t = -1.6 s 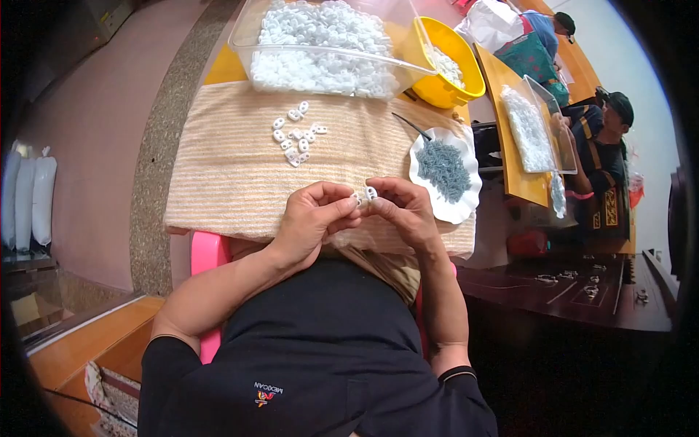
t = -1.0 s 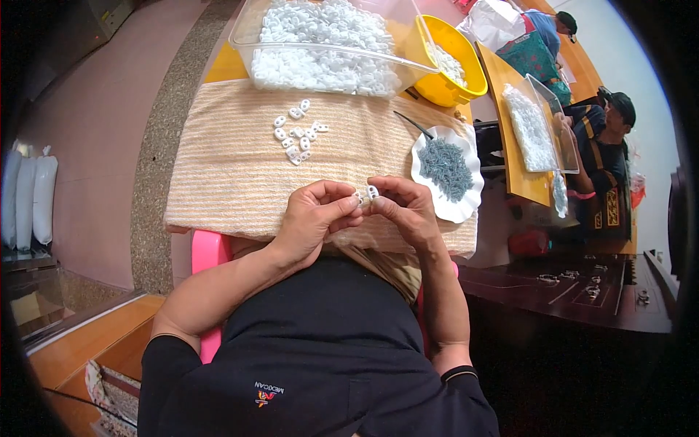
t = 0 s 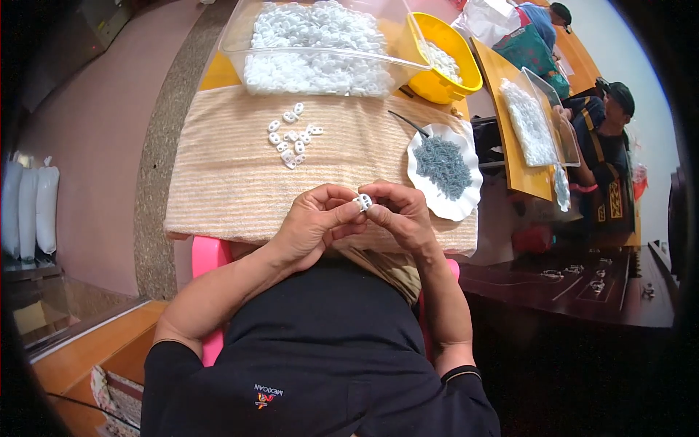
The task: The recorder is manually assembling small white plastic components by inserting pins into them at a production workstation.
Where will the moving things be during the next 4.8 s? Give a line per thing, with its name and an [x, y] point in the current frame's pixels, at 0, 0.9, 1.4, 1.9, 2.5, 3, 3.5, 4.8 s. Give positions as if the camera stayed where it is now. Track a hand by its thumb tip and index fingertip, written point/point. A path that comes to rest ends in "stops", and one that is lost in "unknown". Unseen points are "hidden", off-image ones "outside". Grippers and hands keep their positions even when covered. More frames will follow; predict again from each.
white two-hole plastic shell: [365, 201] [358, 210] [352, 209] [352, 213] [350, 217] [350, 212] [426, 151] hidden
left hand: [353, 204]/[356, 196] [353, 208]/[339, 205] [346, 207]/[341, 203] [345, 212]/[342, 204] [346, 218]/[338, 208] [346, 212]/[342, 207] [350, 211]/[349, 208] [368, 210]/[366, 211]
right hand: [369, 207]/[360, 192] [358, 221]/[354, 199] [353, 224]/[352, 198] [349, 231]/[352, 200] unknown

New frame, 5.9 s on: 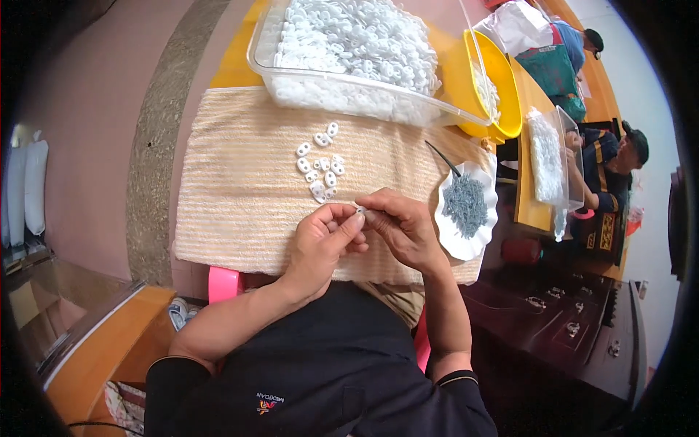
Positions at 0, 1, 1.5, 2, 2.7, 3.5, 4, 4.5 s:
small white plastic insert: [359, 210] [385, 243] stops
left hand: [357, 218]/[360, 213] [375, 234]/[379, 232] [372, 237]/[372, 228] [376, 244]/[378, 233] stops
right hand: [369, 215]/[360, 201] [385, 242]/[387, 230] [387, 249]/[389, 235] [453, 247]/[464, 236] [443, 248]/[456, 240] [449, 251]/[468, 236] [441, 249]/[459, 234] [445, 251]/[458, 238]

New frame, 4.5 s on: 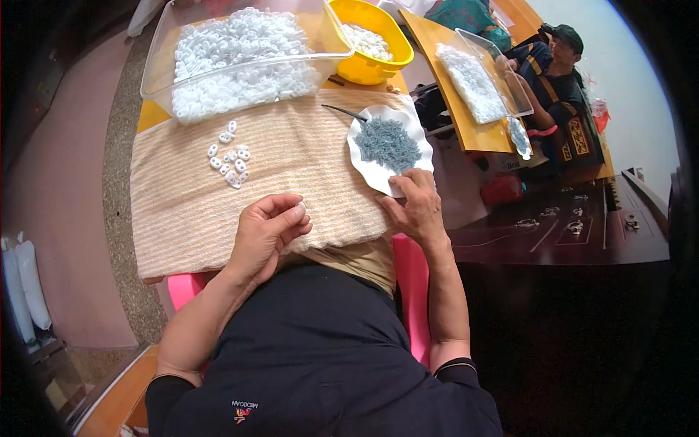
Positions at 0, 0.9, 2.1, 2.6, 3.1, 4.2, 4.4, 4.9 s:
small white plastic insert: [303, 205] hidden [318, 217] stops
right hand: [388, 199]/[395, 180] [393, 199]/[396, 192] [337, 218]/[338, 212] [328, 220]/[329, 216] [326, 223]/[326, 217] [325, 217]/[322, 217] stops

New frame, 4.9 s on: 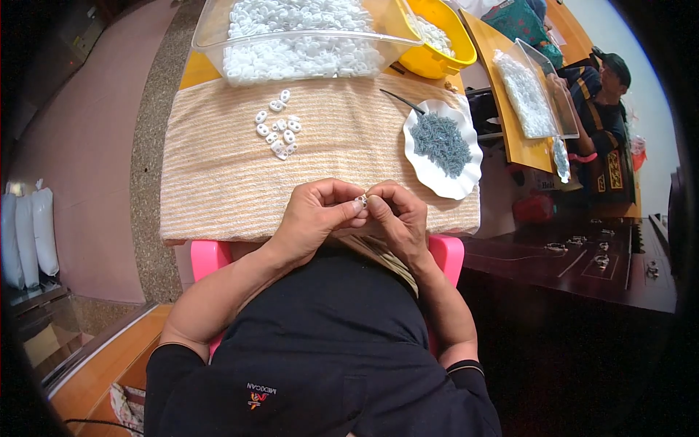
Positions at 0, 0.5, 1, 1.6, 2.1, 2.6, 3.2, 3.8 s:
small white plastic insert: [363, 200] [359, 203] [363, 199] [359, 204] [365, 200] [362, 194] [356, 188] [342, 177]
white two-hole plastic shell: [288, 135] [288, 135] [288, 135] [288, 135] [288, 135] [288, 135] [321, 145] [355, 155]
left hand: [358, 202]/[364, 195] [356, 205]/[361, 197] [357, 203]/[362, 195] [357, 206]/[361, 198] [359, 203]/[365, 194] [353, 199]/[357, 187] [348, 193]/[352, 181] [336, 181]/[338, 172]
right hand: [371, 200]/[367, 201] [367, 201]/[362, 205] [372, 197]/[366, 196] [366, 202]/[362, 204] [373, 198]/[368, 196] [333, 159]/[321, 145] [332, 139]/[322, 127] [360, 158]/[354, 148]

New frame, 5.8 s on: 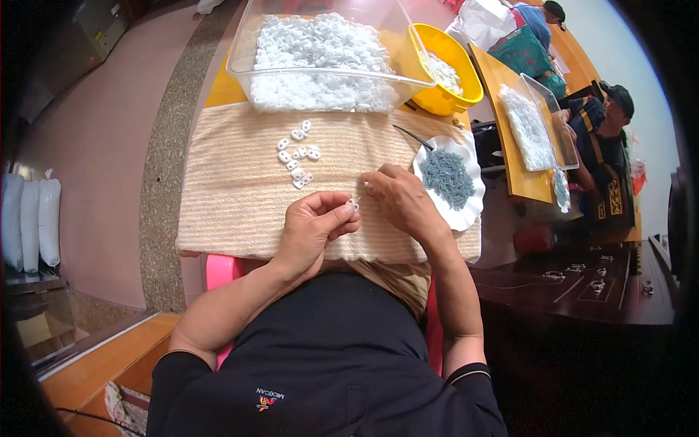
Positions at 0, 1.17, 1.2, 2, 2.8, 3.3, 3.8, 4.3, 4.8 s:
white two-hole plastic shell: hidden [369, 201] [369, 201] [372, 201] [370, 204] [365, 207] [369, 209] [369, 210] [365, 216]
left hand: [348, 208]/[349, 199] [351, 211]/[353, 204] [352, 211]/[354, 204] [353, 212]/[356, 206] [355, 212]/[358, 207] [356, 213]/[358, 208] [355, 213]/[359, 207] [358, 212]/[354, 209] [358, 217]/[347, 215]
right hand: [378, 190]/[371, 183] [373, 211]/[364, 191] [373, 212]/[364, 192] [376, 211]/[367, 193] [377, 211]/[366, 197] [371, 217]/[362, 200] [373, 218]/[361, 200] [372, 220]/[361, 202] [367, 229]/[359, 207]

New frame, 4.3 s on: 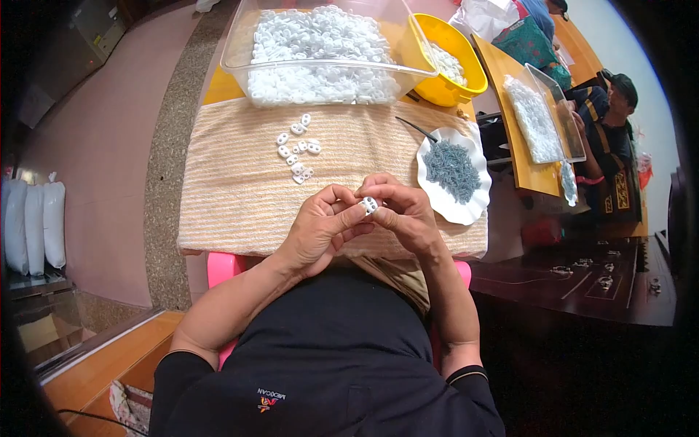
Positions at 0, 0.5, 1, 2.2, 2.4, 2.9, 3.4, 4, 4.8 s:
white two-hole plastic shell: [315, 149] [315, 149] [315, 149] [314, 146] [316, 150] [318, 166] stops
small white plastic insert: hidden hidden hidden hidden hidden [345, 169] [350, 197] [355, 203] [357, 207]
left hand: [359, 206]/[355, 203] [358, 211]/[347, 209] [358, 204]/[352, 206] [363, 208]/[363, 209] [360, 206]/[360, 206] [343, 191]/[343, 191] [341, 193]/[343, 194] [347, 200]/[348, 196] [350, 204]/[352, 199]
right hand: [373, 215]/[361, 196] [368, 223]/[359, 201] [367, 216]/[361, 199] [327, 152]/[321, 141] [327, 154]/[324, 145] [350, 172]/[347, 166] [357, 203]/[352, 191] [459, 204]/[461, 196] [446, 217]/[458, 202]

